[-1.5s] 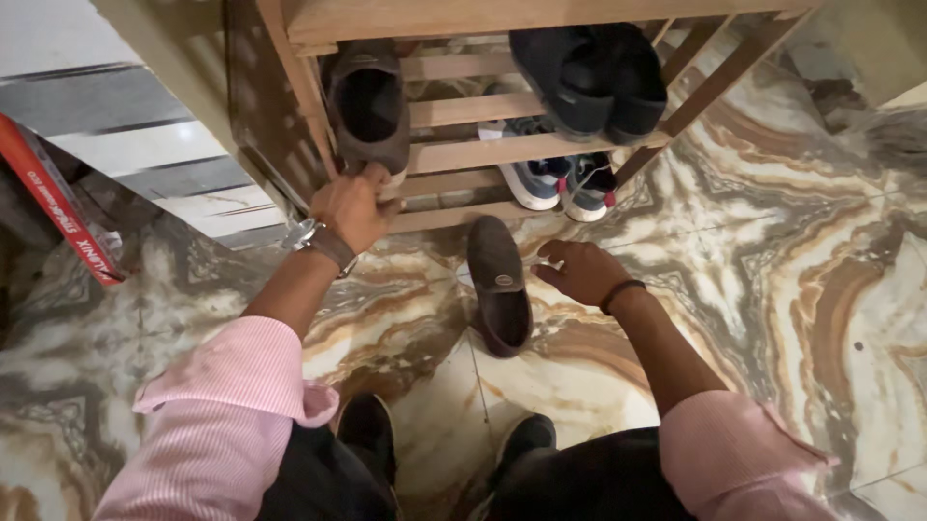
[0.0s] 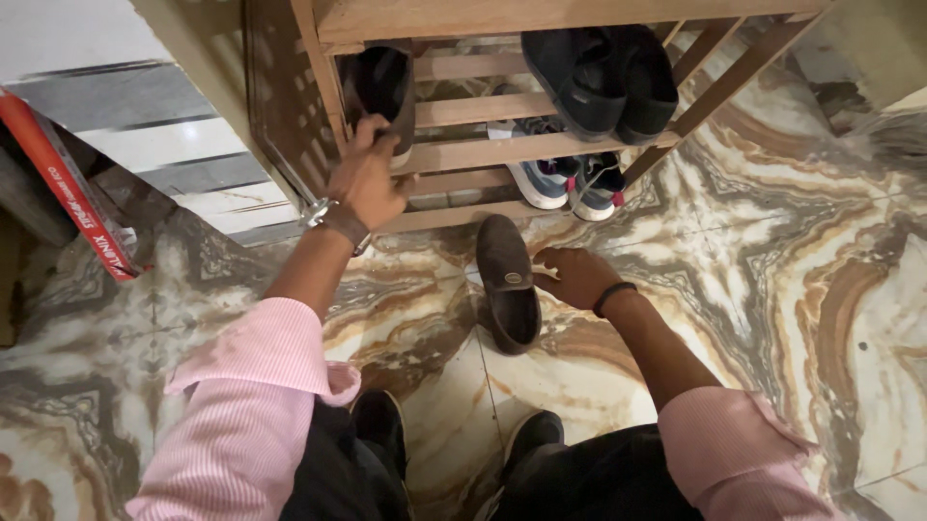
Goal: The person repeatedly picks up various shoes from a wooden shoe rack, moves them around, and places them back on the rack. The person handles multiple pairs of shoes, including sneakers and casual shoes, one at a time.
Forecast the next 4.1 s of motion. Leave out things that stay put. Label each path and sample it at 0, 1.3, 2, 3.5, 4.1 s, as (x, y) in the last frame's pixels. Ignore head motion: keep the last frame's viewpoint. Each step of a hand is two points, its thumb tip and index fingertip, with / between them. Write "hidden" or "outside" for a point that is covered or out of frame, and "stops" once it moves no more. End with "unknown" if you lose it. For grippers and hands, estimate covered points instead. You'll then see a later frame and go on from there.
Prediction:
brown slip-on shoe: (507, 284) (508, 308) (509, 280) (460, 327) (573, 153)
left hand: (410, 180)/(394, 140) (431, 246)/(423, 216) (435, 230)/(423, 208) (432, 230)/(420, 205) (425, 224)/(413, 200)
right hand: (533, 278)/(539, 259) (515, 372)/(531, 364) (524, 252)/(532, 274) (492, 302)/(504, 315) (505, 261)/(520, 251)

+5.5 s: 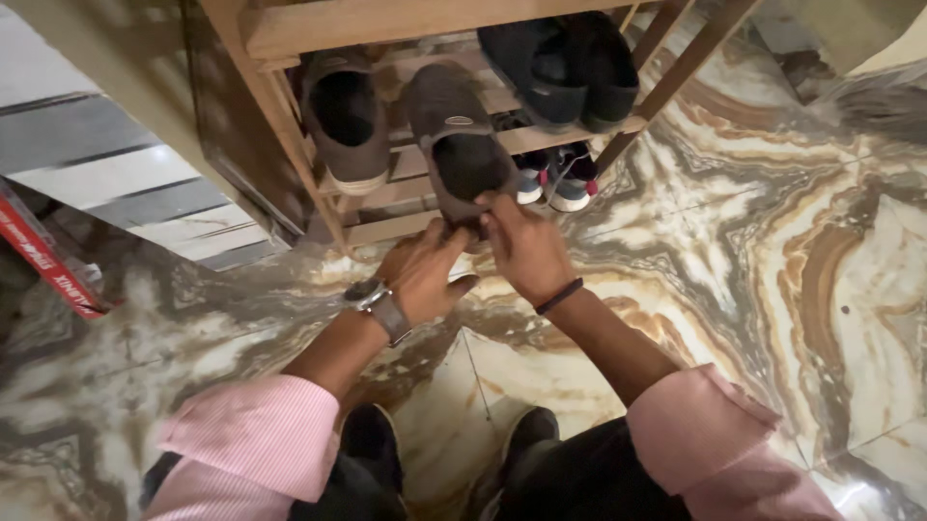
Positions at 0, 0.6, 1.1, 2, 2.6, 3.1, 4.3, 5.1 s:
brown slip-on shoe: (459, 145) (448, 117) (447, 116) (431, 96) stops
black shoe: (533, 72) (533, 72) (533, 72) (533, 72) (533, 72) (536, 65) (434, 312) (390, 216)
left hand: (469, 284)/(461, 241) (455, 246)/(429, 172) (449, 241)/(429, 185) (442, 236)/(425, 186) (510, 221)/(501, 153) (469, 221)/(456, 172) (384, 236)/(365, 210) (382, 252)/(362, 230)
right hand: (488, 218)/(484, 201) (465, 249)/(461, 190) (458, 229)/(459, 187) (471, 193)/(481, 162) (571, 167)/(593, 126) (552, 130)/(571, 90) (453, 322)/(455, 328) (447, 293)/(447, 277)

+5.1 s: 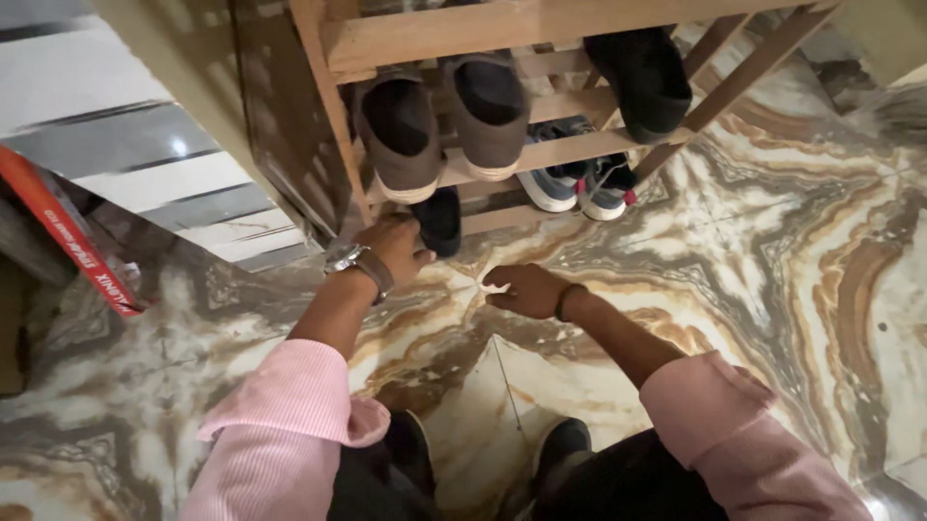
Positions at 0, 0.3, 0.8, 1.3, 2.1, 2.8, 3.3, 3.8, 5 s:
black shoe: (437, 220) (443, 218) (443, 218) (451, 210) (398, 222) (395, 214) stops
black shoe: (642, 81) (642, 81) (637, 78) (665, 72) (618, 195) (501, 316) (496, 310) (486, 234) (460, 207)
left hand: (433, 256)/(412, 234) (436, 257)/(420, 233) (439, 235)/(420, 209) (446, 256)/(441, 210) (404, 243)/(385, 237) (413, 248)/(389, 224) (504, 280)/(505, 250) (446, 244)/(433, 212) (456, 238)/(439, 219)
right hand: (491, 298)/(489, 282) (604, 169)/(622, 152) (641, 154)/(697, 92) (656, 130)/(687, 106) (625, 283)/(637, 277) (539, 366)/(545, 355) (516, 352)/(519, 348) (492, 291)/(493, 292) (594, 218)/(599, 214)

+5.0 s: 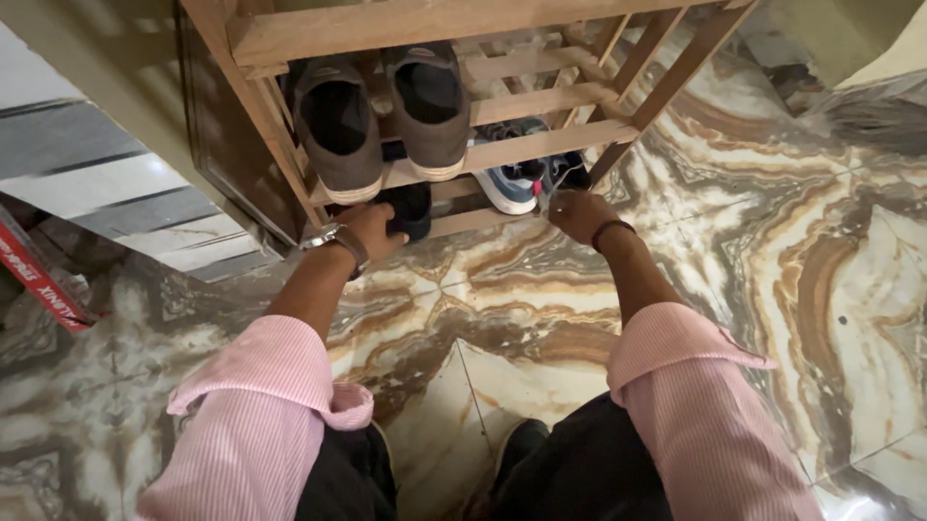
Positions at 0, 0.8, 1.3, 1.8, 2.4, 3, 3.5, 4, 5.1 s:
blue and white sneaker: (507, 171) (507, 171) (511, 175) (498, 181) (512, 236) (508, 270) (559, 119) (503, 94) (509, 92)
left hand: (407, 238)/(390, 220) (438, 230)/(421, 211) (427, 228)/(409, 212) (420, 226)/(402, 216) (396, 239)/(382, 221) (394, 238)/(375, 217) (404, 235)/(387, 212) (408, 232)/(390, 213) (416, 234)/(400, 217)
right hand: (547, 215)/(553, 211) (531, 214)/(539, 196) (522, 206)/(534, 190) (518, 236)/(519, 218) (528, 282)/(541, 274) (481, 339)/(503, 337) (562, 207)/(546, 205) (552, 103)/(538, 119) (565, 211)/(573, 186)

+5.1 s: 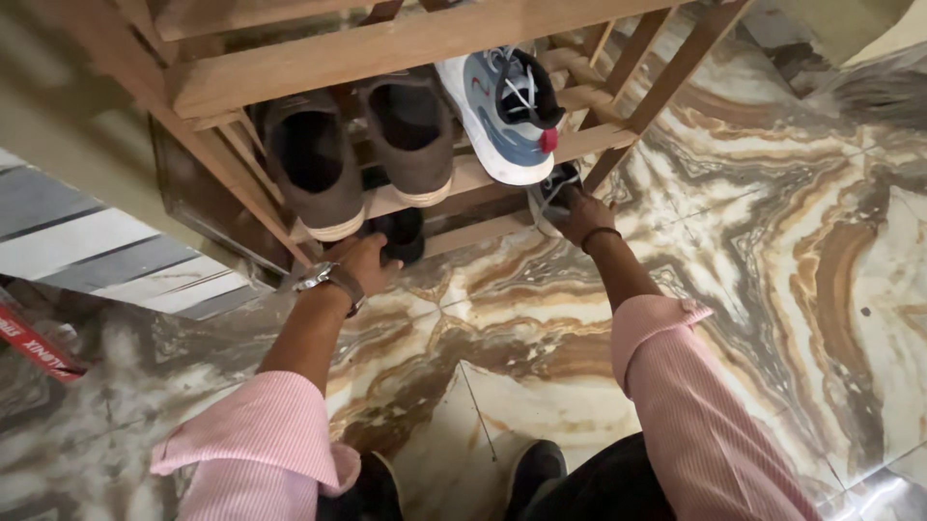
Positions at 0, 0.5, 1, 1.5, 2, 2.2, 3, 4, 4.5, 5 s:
brown slip-on shoe: (406, 130) (406, 130) (406, 130) (406, 130) (406, 130) (406, 130) (406, 130) (406, 130) (390, 131) (404, 163)
blue and white sneaker: (553, 198) (524, 245) (502, 273) (608, 264) (615, 111) (603, 105) (575, 89) stops
left hand: (399, 266)/(382, 247) (403, 263)/(385, 240) (394, 265)/(377, 240) (374, 262)/(356, 238) (373, 260)/(355, 238) (377, 260)/(360, 237) (369, 269)/(354, 248) (398, 275)/(388, 251) (366, 247)/(359, 238) (347, 245)/(340, 235)
right hand: (557, 224)/(565, 198) (521, 303)/(528, 301) (510, 324)/(510, 336) (576, 338)/(573, 322) (637, 201)/(616, 195) (637, 171)/(620, 166) (551, 303)/(558, 271) (515, 309)/(513, 283) (415, 202)/(423, 134) (449, 244)/(471, 220)

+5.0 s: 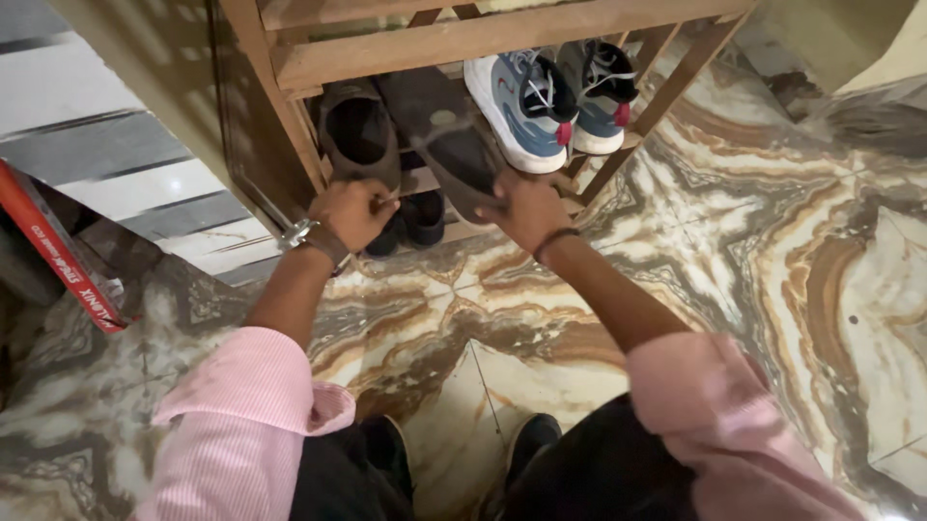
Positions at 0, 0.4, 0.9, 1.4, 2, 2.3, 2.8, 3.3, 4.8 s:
brown slip-on shoe: (358, 133) (358, 133) (358, 133) (358, 133) (358, 133) (358, 133) (358, 132) (395, 158) (528, 219)
brown slip-on shoe: (446, 142) (500, 230) (579, 258) (590, 227) (576, 194) (569, 192) stops
left hand: (395, 206)/(387, 199) (395, 219)/(384, 209) (397, 228)/(382, 213) (396, 216)/(383, 214) (398, 217)/(385, 214) (397, 215)/(385, 212) (380, 191)/(366, 156) (440, 224)/(427, 203) (423, 238)/(417, 221)
right hand: (482, 214)/(503, 194) (577, 271)/(578, 250) (614, 271)/(628, 264) (624, 245)/(636, 238) (596, 202)/(606, 192) (580, 215)/(590, 188) (601, 235)/(606, 226) (559, 234)/(564, 205) (566, 241)/(571, 236)

